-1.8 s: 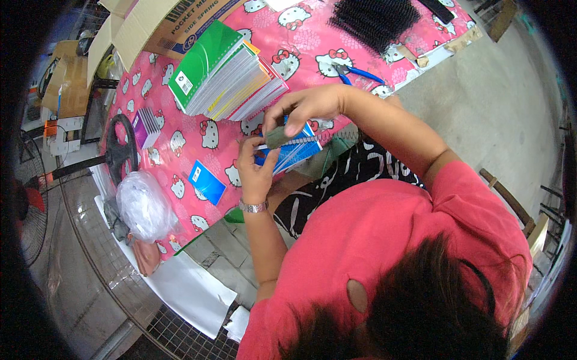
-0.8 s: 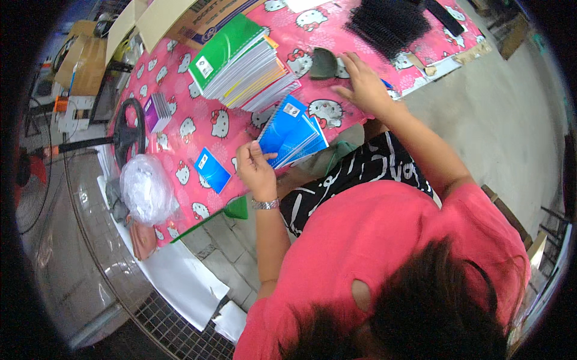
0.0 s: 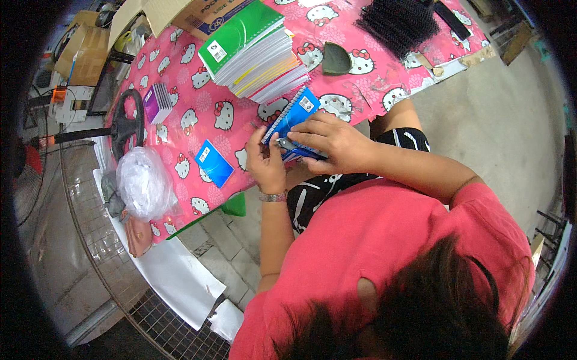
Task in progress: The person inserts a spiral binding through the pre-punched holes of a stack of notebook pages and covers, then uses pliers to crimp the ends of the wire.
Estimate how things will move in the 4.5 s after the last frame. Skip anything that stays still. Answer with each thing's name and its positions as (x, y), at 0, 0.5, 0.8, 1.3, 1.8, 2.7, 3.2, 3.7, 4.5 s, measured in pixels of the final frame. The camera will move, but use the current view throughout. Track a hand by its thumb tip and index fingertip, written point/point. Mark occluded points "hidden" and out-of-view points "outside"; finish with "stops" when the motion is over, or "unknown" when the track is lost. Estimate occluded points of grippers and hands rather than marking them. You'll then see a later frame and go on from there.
blue-handled pliers: (298, 149) (286, 149) (308, 152) (376, 88) stops
blue pocket notebook: (292, 115) (295, 116) (272, 130) (211, 167) (221, 166) stops
blue pocket notebook: (316, 126) (316, 126) (316, 126) (316, 126) (308, 117) (304, 144) (317, 137) (327, 133) (327, 132)
black spiral coil: (282, 113) (285, 113) (269, 129) hidden hidden hidden hidden hidden hidden
left hand: (272, 134)/(266, 130) (274, 140)/(270, 133) (252, 155)/(244, 146) (242, 134)/(232, 122) (303, 147)/(305, 132) (305, 129)/(294, 128) (309, 129)/(299, 125) (306, 127)/(296, 120) (310, 133)/(298, 125)
right hand: (311, 162)/(293, 138) (304, 161)/(286, 142) (313, 155)/(301, 145) (367, 41)/(368, 34) (366, 40)/(355, 27) (316, 131)/(307, 124) (321, 132)/(310, 125) (317, 129)/(310, 117) (315, 132)/(308, 120)

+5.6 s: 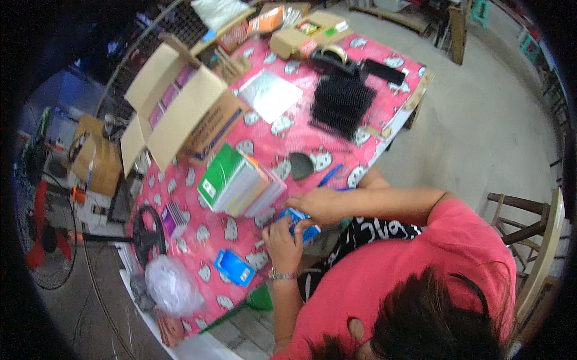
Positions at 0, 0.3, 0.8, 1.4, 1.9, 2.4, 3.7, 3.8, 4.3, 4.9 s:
blue-handled pliers: (331, 180) (331, 180) (331, 180) (331, 180) (331, 180) (331, 180) (298, 224) (284, 244) (274, 248) (320, 198)
dark green rubber pad: (300, 166) (300, 166) (299, 172) (292, 215) (285, 215) (283, 221) (304, 172) stops
blue pocket notebook: (287, 223) (283, 230) (281, 228) (290, 234) (287, 232) (290, 234) (275, 224) (275, 223) (275, 222) (231, 268)
black spiral coil: hidden (302, 221) (305, 223) (314, 220) (304, 217) (299, 225) (268, 221) (268, 220) (268, 217) hidden
left hand: (295, 228)/(287, 219) (298, 228)/(290, 222) (299, 229)/(291, 225) (292, 234)/(282, 229) (279, 236)/(272, 232) (282, 235)/(272, 229) (266, 241)/(261, 237) (267, 241)/(263, 236) (269, 243)/(265, 238) (234, 284)/(232, 282)
right hand: (298, 223)/(289, 209) (300, 226)/(294, 215) (305, 181)/(295, 167) (304, 224)/(289, 222) (296, 225)/(284, 222) (290, 225)/(280, 224) (314, 229)/(300, 208) (303, 248)/(286, 228) (293, 253)/(277, 238) (333, 197)/(323, 184)

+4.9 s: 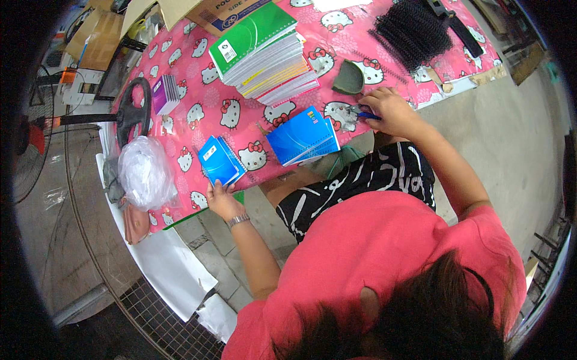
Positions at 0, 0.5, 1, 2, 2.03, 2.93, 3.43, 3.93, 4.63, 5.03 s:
blue-handled pliers: (364, 113) (384, 89) stops
dark green rubber pad: (348, 78) (348, 78) (348, 78) (348, 78) (348, 78) (328, 119) (320, 116) (315, 115) (309, 121) (337, 76)
blue pocket notebook: (296, 136) (302, 127) (309, 131) (316, 127) (316, 126) (313, 138) (310, 137) (308, 136) (307, 139) (305, 131)
black spiral coil: hidden (374, 48) (338, 111) (326, 130) (326, 129) (345, 134) (337, 135) (330, 133) (320, 134) (305, 125)
left hand: (216, 182)/(214, 178) (309, 149)/(304, 139) (294, 142)/(297, 131) (315, 135)/(310, 122) (315, 135)/(310, 122) (316, 141)/(301, 130) (318, 140)/(296, 127) (310, 139)/(291, 127) (294, 138)/(285, 126) (292, 134)/(285, 126)
right hand: (367, 120)/(361, 100) (367, 57)/(370, 52) (342, 108)/(327, 96) (325, 136)/(315, 115) (325, 137)/(315, 115) (336, 134)/(319, 124) (326, 129)/(314, 117) (327, 122)/(304, 122) (316, 130)/(295, 126) (341, 91)/(337, 70)

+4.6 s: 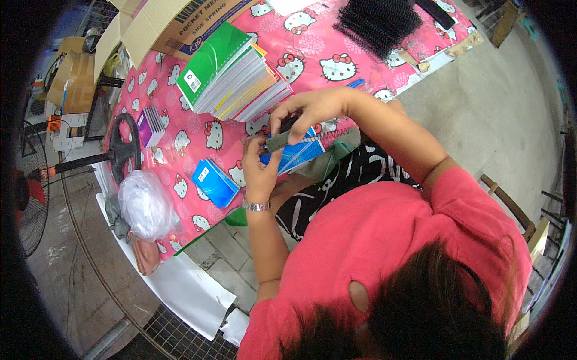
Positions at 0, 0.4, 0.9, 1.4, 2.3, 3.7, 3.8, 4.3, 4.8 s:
blue-handled pliers: (355, 84) (355, 84) (342, 109) (287, 162) (349, 101) stops
dark green rubber pad: (280, 137) (308, 80) (362, 53) (362, 53) (362, 53) (362, 53) (362, 53) (362, 53) (358, 46)
blue pocket notebook: (287, 151) (284, 143) (276, 128) (281, 126) (220, 187) (215, 184) stops
black spiral coil: (302, 141) (287, 134) (266, 122) (269, 123) hidden hidden hidden hidden hidden
left hand: (278, 148)/(268, 139) (276, 145)/(267, 139) (259, 148)/(254, 142) (264, 152)/(255, 143) (203, 163)/(196, 157) (287, 144)/(281, 138) (287, 144)/(281, 138) (290, 143)/(283, 134) (295, 146)/(287, 137)
right hand: (294, 141)/(274, 139) (317, 93)/(310, 73) (345, 117)/(336, 91) (296, 167)/(279, 144) (362, 22)/(364, 9) (310, 132)/(299, 127) (309, 134)/(300, 129) (307, 134)/(294, 123) (354, 61)/(355, 51)

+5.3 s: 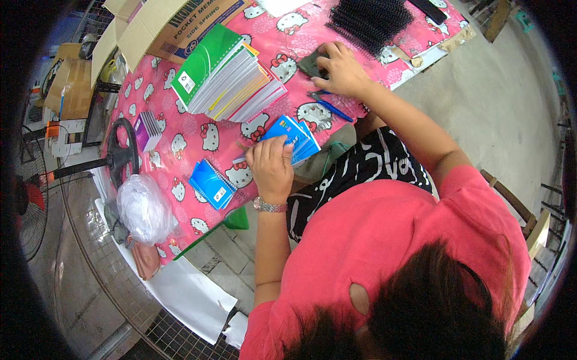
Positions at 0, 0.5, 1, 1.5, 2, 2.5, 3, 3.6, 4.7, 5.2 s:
dark green rubber pad: (314, 64) (293, 130) (284, 132) (298, 86) (298, 86) (298, 86) (292, 127) (278, 136) (277, 107) (277, 107)
blue pocket notebook: (273, 148) (278, 158) (280, 155) (276, 151) (276, 151) (279, 155) (279, 159) (280, 157) (270, 157) (279, 160)
black spiral coil: (307, 137) (317, 141) (313, 142) (288, 141) (285, 143) (319, 139) (314, 142) (313, 144) (277, 149) (306, 146)
left hand: (291, 145)/(283, 138) (280, 155)/(271, 149) (283, 153)/(271, 146) (278, 151)/(269, 143) (278, 151)/(269, 143) (277, 156)/(269, 147) (273, 158)/(260, 152) (275, 156)/(262, 151) (273, 156)/(262, 151) (274, 161)/(263, 154)
right hand: (319, 79)/(320, 62) (307, 143)/(288, 135) (303, 141)/(283, 132) (287, 152)/(288, 139) (287, 142)/(287, 134) (290, 139)/(291, 121) (305, 142)/(288, 138) (290, 143)/(279, 138) (279, 154)/(276, 143) (280, 151)/(282, 140)

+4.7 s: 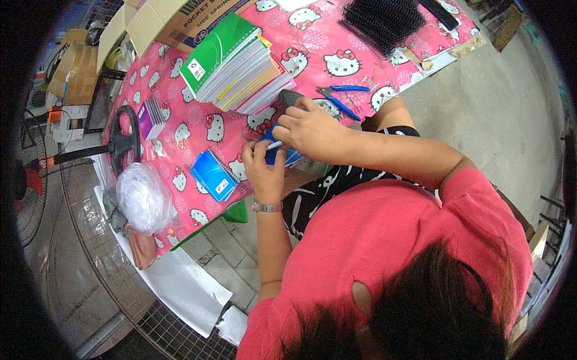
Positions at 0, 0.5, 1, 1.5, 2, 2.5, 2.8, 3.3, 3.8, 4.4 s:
blue-handled pliers: (340, 96) (340, 96) (340, 96) (340, 96) (340, 96) (340, 96) (340, 96) (367, 93) (295, 162) (280, 166)
dark green rubber pad: (288, 100) (288, 100) (295, 136) (283, 136) (291, 117) (325, 66) stops
blue pocket notebook: (275, 150) (284, 153) (286, 155) (285, 154) (284, 150) (274, 143) (277, 138) (280, 135) (280, 132) (271, 138)
black spiral coil: (284, 142) (313, 141) (322, 140) (301, 146) (289, 142) (258, 136) (260, 131) (267, 129) (267, 129) (258, 139)
left hand: (280, 149)/(269, 143) (280, 154)/(270, 147) (279, 157)/(268, 148) (278, 152)/(269, 144) (276, 150)/(265, 145) (245, 162)/(244, 160) (250, 152)/(245, 147) (255, 148)/(255, 145) (261, 152)/(254, 146) (258, 163)/(252, 159)
right hand: (287, 147)/(284, 136) (288, 144)/(290, 133) (317, 147)/(290, 140) (298, 145)/(281, 136) (300, 127)/(288, 115) (403, 40)/(405, 30) (434, 75)/(438, 72) (347, 112)/(347, 96) (309, 178)/(291, 153) (297, 177)/(285, 158)

